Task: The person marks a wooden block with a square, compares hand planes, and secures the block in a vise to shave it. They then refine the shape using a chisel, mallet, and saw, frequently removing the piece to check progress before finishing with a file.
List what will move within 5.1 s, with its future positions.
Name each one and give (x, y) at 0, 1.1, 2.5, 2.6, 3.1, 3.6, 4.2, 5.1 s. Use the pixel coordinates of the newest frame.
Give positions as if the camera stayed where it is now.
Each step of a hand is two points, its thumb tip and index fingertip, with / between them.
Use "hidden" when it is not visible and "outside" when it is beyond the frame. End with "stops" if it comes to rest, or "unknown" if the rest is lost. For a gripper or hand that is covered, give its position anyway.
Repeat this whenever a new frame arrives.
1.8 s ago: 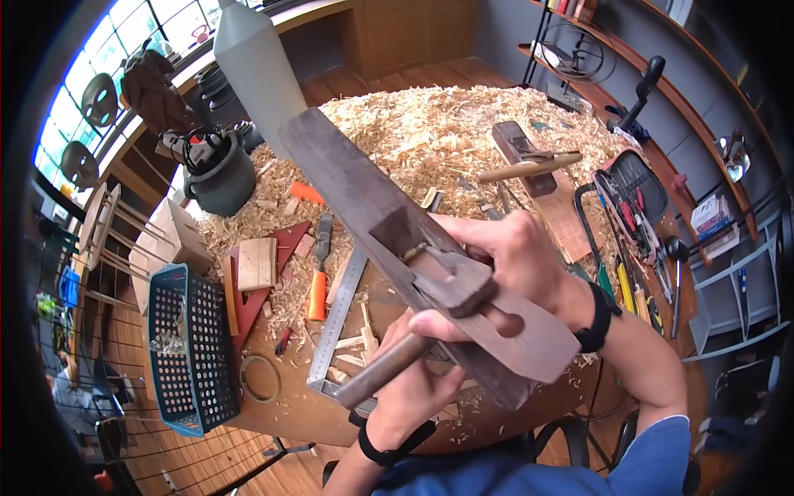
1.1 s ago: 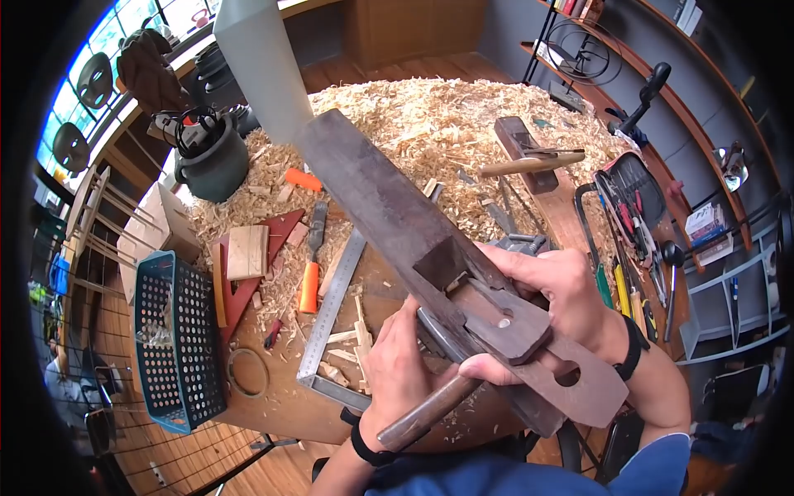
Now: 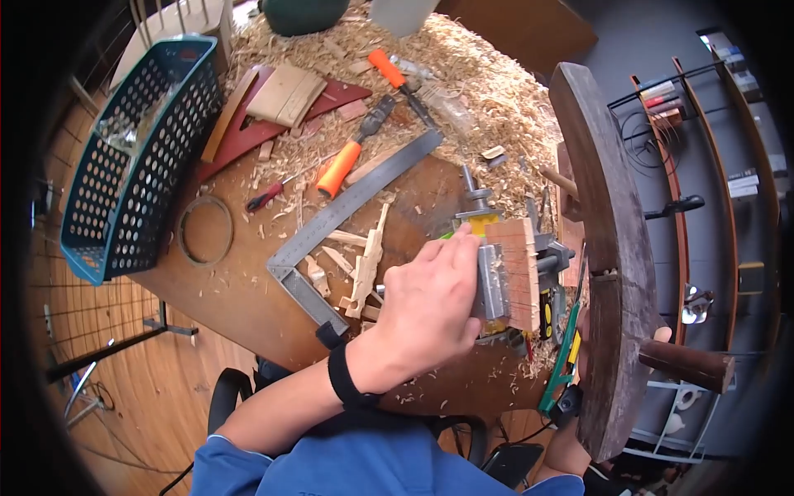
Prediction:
long dark wooden hand plane: (617, 254) (624, 307) (576, 251) (561, 244) (559, 237) (546, 211) (553, 221) (554, 216)
metal vise with green and yellow base: (506, 279) (539, 288) (475, 289) (467, 287) (461, 288) (452, 283) (461, 289) (460, 289)
left hand: (467, 310)/(471, 239) (467, 309)/(541, 234) (460, 325)/(481, 233) (458, 325)/(475, 238) stops
right hand: (670, 368)/(620, 296) (640, 373)/(585, 373) (544, 365)/(595, 262) (530, 362)/(587, 258) (537, 345)/(584, 241) (526, 327)/(577, 222) (536, 342)/(580, 234) (540, 333)/(581, 228)

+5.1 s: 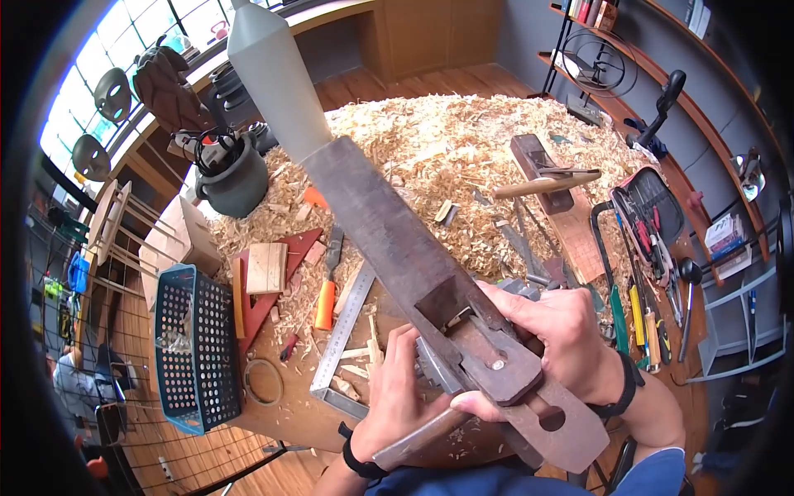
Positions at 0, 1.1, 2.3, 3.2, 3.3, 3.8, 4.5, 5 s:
long dark wooden hand plane: (437, 295) (439, 298) (438, 299) (447, 293) (443, 293) (440, 293) (425, 275) (452, 287)
metal vise with green and yellow base: (437, 365) (449, 354) (451, 351) (498, 286) (494, 284) (494, 283) (453, 345) (455, 342)
left hand: (454, 390)/(426, 323) (448, 386)/(420, 325) (449, 384)/(419, 327) (458, 343)/(456, 318) (459, 340)/(458, 319) (466, 373)/(439, 321) (447, 383)/(418, 325) (447, 382)/(417, 327)
right hand: (469, 401)/(479, 283) (457, 401)/(464, 292) (454, 396)/(465, 287) (481, 360)/(490, 269) (471, 372)/(487, 267) (469, 373)/(485, 266) (447, 382)/(463, 263) (472, 354)/(486, 274)

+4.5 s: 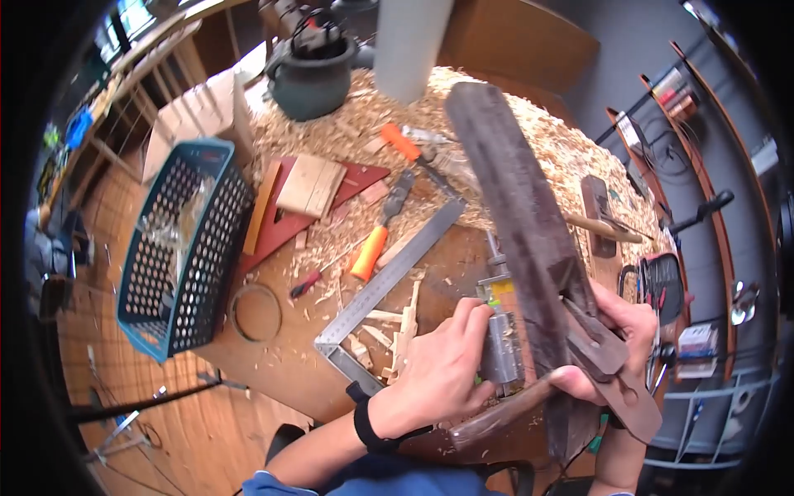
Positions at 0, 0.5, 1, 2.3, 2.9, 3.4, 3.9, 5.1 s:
long dark wooden hand plane: (550, 267) (557, 287) (624, 297) (623, 378) (686, 368) (672, 333) (678, 371) (701, 351)
metal vise with green and yellow base: (506, 341) (468, 353) (564, 367) hidden hidden hidden hidden hidden
left hand: (487, 377)/(487, 311) (485, 376)/(483, 313) (482, 371)/(479, 304) (585, 425)/(660, 324) (500, 375)/(545, 295) outside/(648, 462) unknown
right hand: (548, 377)/(575, 269) (588, 353)/(572, 286) (658, 348)/(611, 342) (642, 421)/(612, 443) (737, 370)/(714, 361) (732, 168)/(718, 176) (695, 168)/(682, 175) (677, 205)/(673, 229)

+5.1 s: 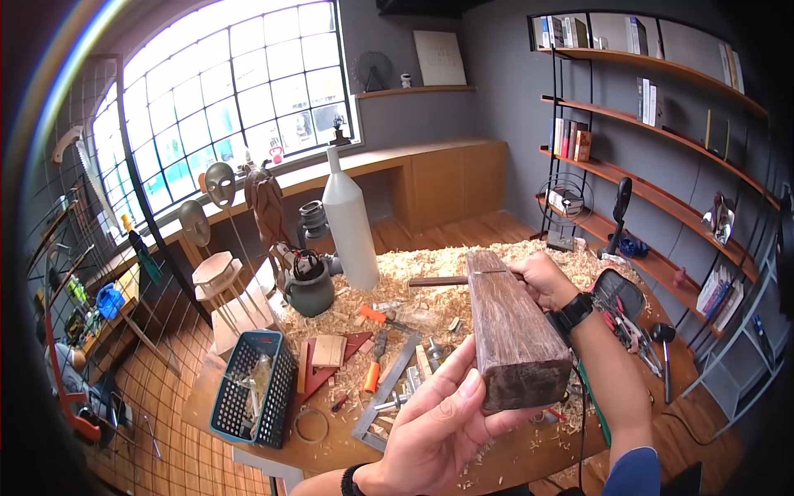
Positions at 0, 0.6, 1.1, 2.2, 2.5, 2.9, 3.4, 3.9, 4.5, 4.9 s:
long dark wooden hand plane: (509, 316) (510, 317) (511, 319) (512, 320) (513, 321) (495, 326) (473, 326) (462, 379) (520, 340) (535, 325)
right hand: (503, 261)/(507, 274) (504, 263)/(507, 276) (505, 264)/(506, 276) (504, 266)/(506, 279) (505, 266)/(508, 278) (514, 263)/(513, 273) (533, 355)/(519, 360) (431, 454)/(418, 398) (547, 418)/(526, 367) (622, 393)/(563, 373)

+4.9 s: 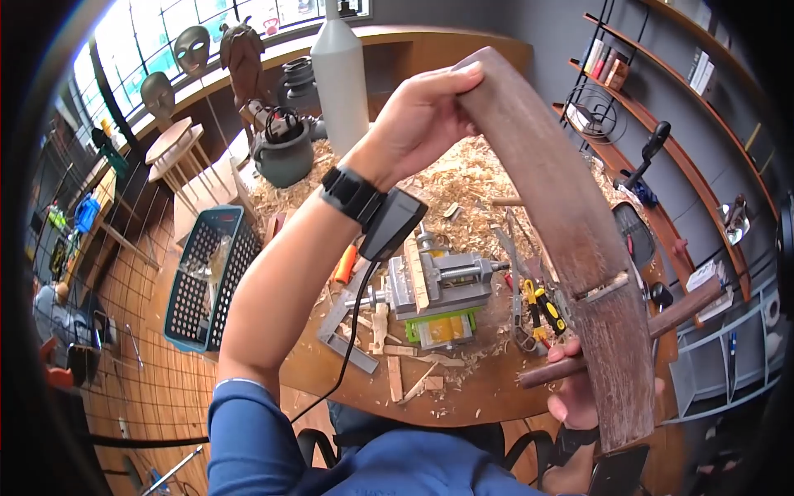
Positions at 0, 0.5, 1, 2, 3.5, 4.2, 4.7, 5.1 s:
long dark wooden hand plane: (581, 242) (585, 253) (453, 143) (443, 168) stops
left hand: (464, 71)/(493, 69) (418, 274)/(410, 225) (379, 311)/(382, 288) (381, 319)/(388, 290) (369, 316)/(365, 295) (358, 298)/(353, 300) (354, 305)/(349, 309) (355, 284)/(354, 305)
right hand: (650, 366)/(589, 314) (599, 398)/(623, 278) (443, 166)/(441, 127) (477, 204)/(476, 182) (518, 301)/(515, 276) (509, 274)/(497, 257) stops

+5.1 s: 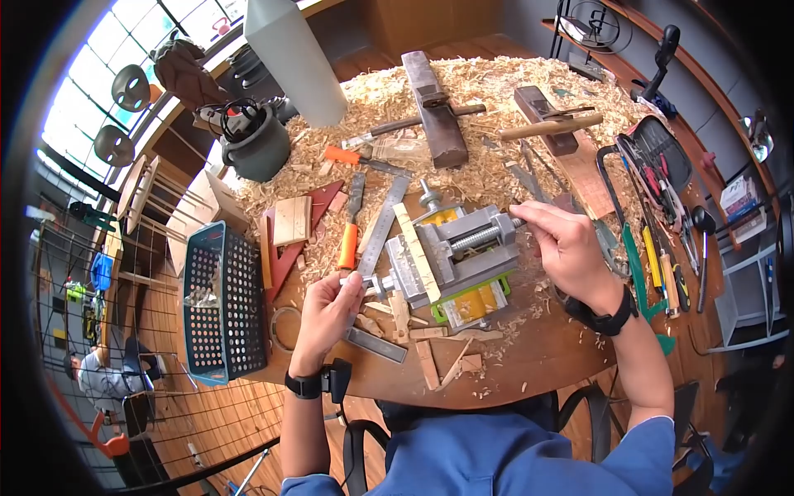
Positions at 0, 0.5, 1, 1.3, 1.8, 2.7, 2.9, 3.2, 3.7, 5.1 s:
metal vise with green and yellow base: (453, 258) (458, 267) (456, 258) (480, 238) (475, 221) (450, 274) stops
pencil-marked wooden block: (417, 252) (432, 268) (431, 269) (514, 241) (520, 191) (454, 213) stops
left hand: (357, 274)/(364, 297) (380, 307)/(370, 309) (397, 239)/(424, 212) (427, 299)/(426, 270) (478, 302)/(477, 284) (454, 322)/(410, 286) (418, 329)/(407, 250) (408, 310)/(407, 246) (405, 310)/(406, 248) (402, 312)/(391, 241)
right hand: (536, 225)/(515, 207) (528, 200)/(528, 174) (465, 309)/(467, 278) (546, 227)/(545, 200) (540, 177)/(509, 143) (544, 275)/(537, 269) (546, 275)/(540, 265) (551, 283)/(547, 272) (543, 257)/(540, 250) (546, 260)/(541, 247)

